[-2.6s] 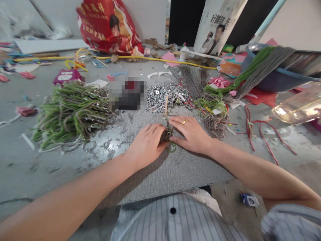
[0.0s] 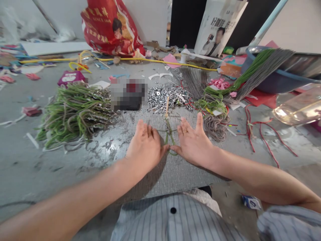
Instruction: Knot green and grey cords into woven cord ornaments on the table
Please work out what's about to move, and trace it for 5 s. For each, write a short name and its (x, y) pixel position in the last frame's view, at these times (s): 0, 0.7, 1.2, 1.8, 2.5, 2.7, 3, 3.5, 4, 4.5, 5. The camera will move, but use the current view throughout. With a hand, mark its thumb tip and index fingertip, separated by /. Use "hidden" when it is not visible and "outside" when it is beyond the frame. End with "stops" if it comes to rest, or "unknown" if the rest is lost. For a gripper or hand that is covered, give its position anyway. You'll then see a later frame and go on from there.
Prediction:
left hand: (166, 145)/(156, 132) (161, 132)/(160, 131) (154, 137)/(158, 135) (153, 141)/(163, 136) (162, 137)/(160, 138) (162, 140)/(159, 142) (160, 143)/(159, 146) (156, 138)/(153, 139) (160, 136)/(154, 138) (157, 137)/(153, 140) (164, 139)/(159, 133)
right hand: (168, 147)/(173, 131) (172, 129)/(168, 122) (176, 131)/(175, 133) (181, 134)/(175, 134) (176, 135)/(176, 137) (178, 140)/(179, 143) (178, 141)/(179, 145) (184, 140)/(186, 144) (178, 132)/(178, 134) (183, 135)/(185, 139) (175, 137)/(178, 132)

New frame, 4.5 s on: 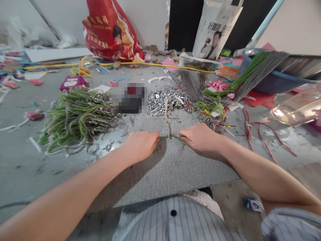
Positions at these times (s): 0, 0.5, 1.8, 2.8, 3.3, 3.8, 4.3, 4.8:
knotted green and grey cord bundle with metal rings: (170, 136) (168, 134) (162, 136) (116, 110) (81, 104) hidden hidden hidden
left hand: (156, 139)/(153, 142) (164, 141)/(159, 135) (167, 136)/(158, 144) (115, 98)/(116, 102) (79, 92)/(84, 96) unknown
right hand: (182, 137)/(184, 140) (174, 139)/(177, 134) (163, 146)/(165, 149) (172, 129)/(172, 130) (172, 131)/(171, 132) (193, 105)/(190, 106) (206, 107)/(200, 106) (184, 116)/(184, 119)

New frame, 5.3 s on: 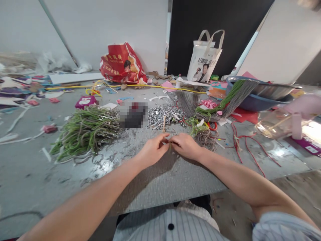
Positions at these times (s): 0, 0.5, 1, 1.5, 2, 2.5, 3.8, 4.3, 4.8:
green cord: hidden hidden hidden hidden hidden hidden (169, 138) (165, 143) (162, 131)
left hand: (167, 145)/(170, 136) (159, 137)/(153, 146) (146, 130)/(146, 123) (163, 141)/(163, 145) (138, 118)/(140, 122) (120, 112)/(124, 113) (168, 139)/(167, 140) (171, 146)/(171, 149) (135, 116)/(141, 120)
right hand: (170, 143)/(168, 145) (171, 139)/(171, 141) (177, 131)/(176, 133) (172, 138)/(173, 139) (194, 117)/(192, 119) (203, 120)/(201, 121) (178, 133)/(173, 137) (165, 148)/(158, 139) (172, 134)/(176, 142)

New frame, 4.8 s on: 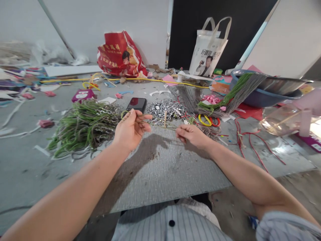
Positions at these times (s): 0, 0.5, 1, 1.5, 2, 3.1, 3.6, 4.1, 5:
green cord: (163, 127) (160, 123) (167, 132) (169, 140) (160, 145) (165, 132) (166, 132) (166, 132) (164, 130)
left hand: (135, 111)/(140, 115) (122, 106)/(128, 111) (149, 125)/(150, 115) (169, 143)/(171, 144) (162, 137)/(159, 143) (160, 134)/(157, 140) (161, 133)/(159, 138) (159, 131)/(157, 137) (151, 128)/(149, 133)
right hand: (173, 130)/(177, 139) (179, 124)/(183, 131) (175, 134)/(181, 140) (171, 140)/(171, 144) (174, 136)/(176, 141) (184, 124)/(184, 127) (177, 128)/(174, 127) (174, 135)/(175, 137) (180, 132)/(180, 132)

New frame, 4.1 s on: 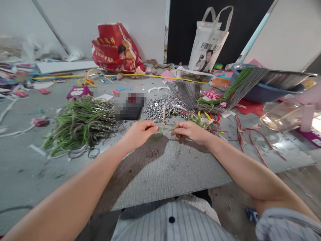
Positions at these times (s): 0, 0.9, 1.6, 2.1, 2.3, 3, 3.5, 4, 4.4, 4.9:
green cord: (165, 129) (163, 127) (167, 122) (163, 125) (160, 129) stops
grey cord: hidden hidden hidden hidden hidden (194, 123) (169, 136) (169, 133) (169, 119) (144, 128)
left hand: (158, 129)/(155, 134) (149, 125)/(147, 130) (146, 128)/(143, 135) (134, 126)/(132, 131) (132, 127)/(133, 127) (139, 127)/(144, 123) (168, 141)/(168, 143) (170, 135)/(166, 139) (135, 103)/(132, 110) (119, 100)/(114, 105)
right hand: (173, 132)/(174, 134) (179, 129)/(179, 129) (207, 99)/(210, 106) (184, 115)/(191, 126) (192, 116)/(192, 119) (187, 117)/(183, 119) (170, 134)/(162, 128) (170, 135)/(163, 128) (186, 119)/(188, 123) (204, 111)/(204, 113)

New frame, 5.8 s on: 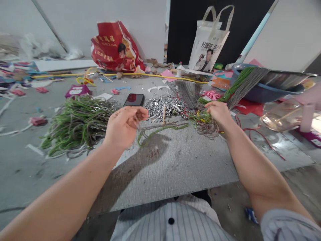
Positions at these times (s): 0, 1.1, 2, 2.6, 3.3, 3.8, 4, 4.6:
grey cord: (156, 125) (159, 126) (158, 126) (160, 122) (159, 125) (155, 122) (157, 120) (170, 131)
left hand: (137, 111)/(135, 118) (126, 103)/(129, 113) (119, 99)/(118, 111) (121, 98)/(119, 111) (123, 97)/(120, 111) (133, 113)/(129, 101) (143, 119)/(141, 102) (162, 133)/(166, 122)
right hand: (209, 109)/(204, 108) (179, 120)/(179, 122) (186, 121)/(185, 122) (188, 118)/(188, 121) (187, 121)/(187, 122) (186, 116)/(184, 119) (183, 117)/(181, 121) (172, 129)/(171, 134)

